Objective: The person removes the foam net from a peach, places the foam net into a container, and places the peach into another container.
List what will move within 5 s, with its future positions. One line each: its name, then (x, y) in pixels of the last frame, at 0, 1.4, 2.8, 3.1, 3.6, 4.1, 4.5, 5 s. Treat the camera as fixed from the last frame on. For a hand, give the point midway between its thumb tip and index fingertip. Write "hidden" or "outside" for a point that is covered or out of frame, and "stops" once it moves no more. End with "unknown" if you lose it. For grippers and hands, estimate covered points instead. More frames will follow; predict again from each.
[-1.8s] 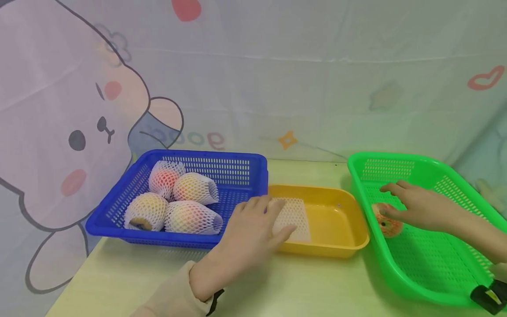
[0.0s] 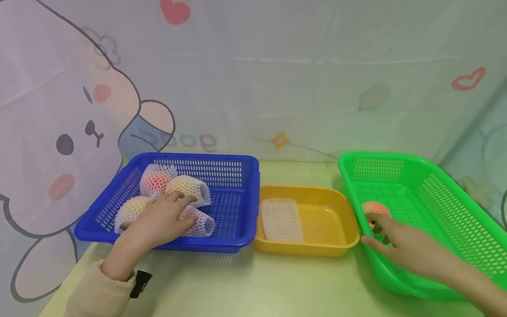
yellow and pink peach: (182, 219) (186, 217) (182, 218) (181, 217) (181, 213) (181, 212) (185, 207) (190, 198)
white foam net sleeve: (196, 222) (195, 221) (191, 219) (191, 217) (190, 213) (190, 212) (194, 207) (200, 198)
left hand: (199, 204) (196, 211) (191, 216) (191, 214) (189, 210) (189, 208) (192, 205) (196, 197)

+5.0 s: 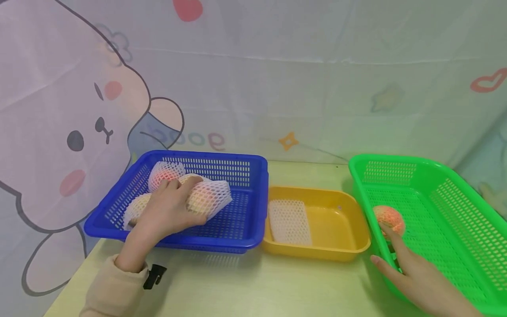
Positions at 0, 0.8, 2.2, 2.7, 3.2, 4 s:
yellow and pink peach: (201, 199) (210, 195) (228, 194) (240, 199) (253, 205) (274, 215)
white foam net sleeve: (209, 198) (216, 194) (236, 192) (248, 197) (262, 203) (283, 215)
left hand: (205, 196) (212, 190) (228, 190) (241, 194) (253, 199) (273, 209)
right hand: (367, 234) (367, 234) (367, 234) (366, 232) (362, 225) (335, 218)

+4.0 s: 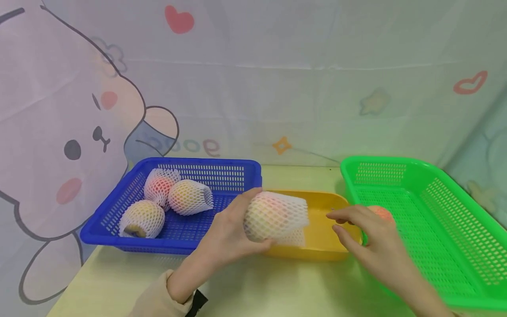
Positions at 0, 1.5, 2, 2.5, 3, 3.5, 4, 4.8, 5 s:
yellow and pink peach: (266, 217) (280, 235) (281, 237) (283, 237) (288, 238) (294, 241) (296, 243) stops
white foam net sleeve: (275, 217) (290, 237) (292, 239) (294, 240) (296, 241) (298, 243) stops
left hand: (265, 211) (279, 230) (283, 231) (285, 231) (287, 233) (290, 238) (290, 238) (286, 238) (284, 239)
right hand: (325, 219) (308, 230) (304, 238) (301, 241) (298, 242) stops

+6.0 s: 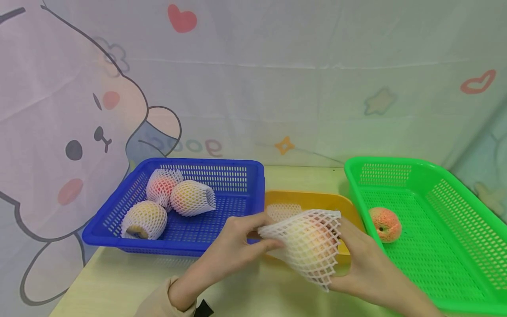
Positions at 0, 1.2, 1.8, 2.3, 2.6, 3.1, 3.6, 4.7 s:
yellow and pink peach: (311, 243) (315, 241) (320, 239) (323, 237) (325, 236) (329, 234) (333, 231) (345, 225)
white foam net sleeve: (306, 243) (306, 239) (305, 235) (304, 232) (303, 230) (300, 228) (296, 226) (294, 219)
left hand: (277, 236) (272, 231) (271, 228) (269, 226) (268, 224) (267, 221) (265, 217) (263, 214)
right hand: (308, 245) (315, 242) (319, 239) (323, 236) (323, 232) (323, 230) (325, 228) (334, 224)

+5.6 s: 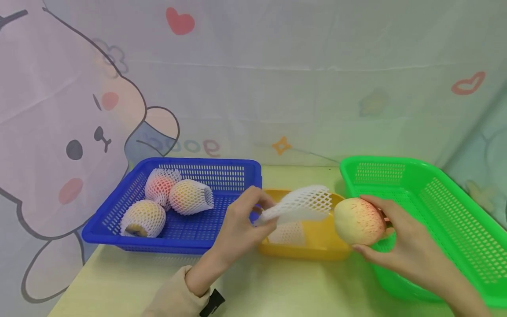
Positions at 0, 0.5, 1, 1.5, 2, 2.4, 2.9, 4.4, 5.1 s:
yellow and pink peach: (359, 222) (370, 225) (380, 228) (389, 228) (397, 233) (403, 240) (406, 245) (399, 257) (399, 260)
white foam net sleeve: (300, 204) (307, 204) (314, 205) (315, 204) (320, 206) (320, 206) (317, 205) (310, 214) (311, 215)
left hand: (270, 210) (285, 213) (299, 213) (302, 209) (310, 205) (313, 204) (316, 211) (326, 229) (325, 228)
right hand: (349, 222) (358, 224) (365, 226) (376, 226) (385, 228) (390, 234) (392, 240) (382, 248) (383, 250)

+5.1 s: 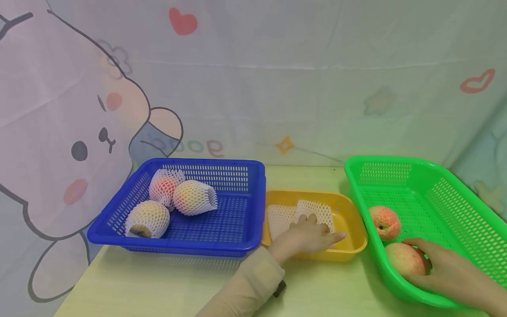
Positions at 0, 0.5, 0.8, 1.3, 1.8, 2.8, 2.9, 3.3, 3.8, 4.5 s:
left hand: (330, 229) (329, 227) (329, 228) (330, 229) (329, 233) (326, 242) (326, 242) (325, 246) (321, 247) (307, 243)
right hand: (389, 252) (392, 250) (394, 248) (395, 242) (397, 240) (398, 240) (398, 241) (397, 242) (393, 245) (385, 250)

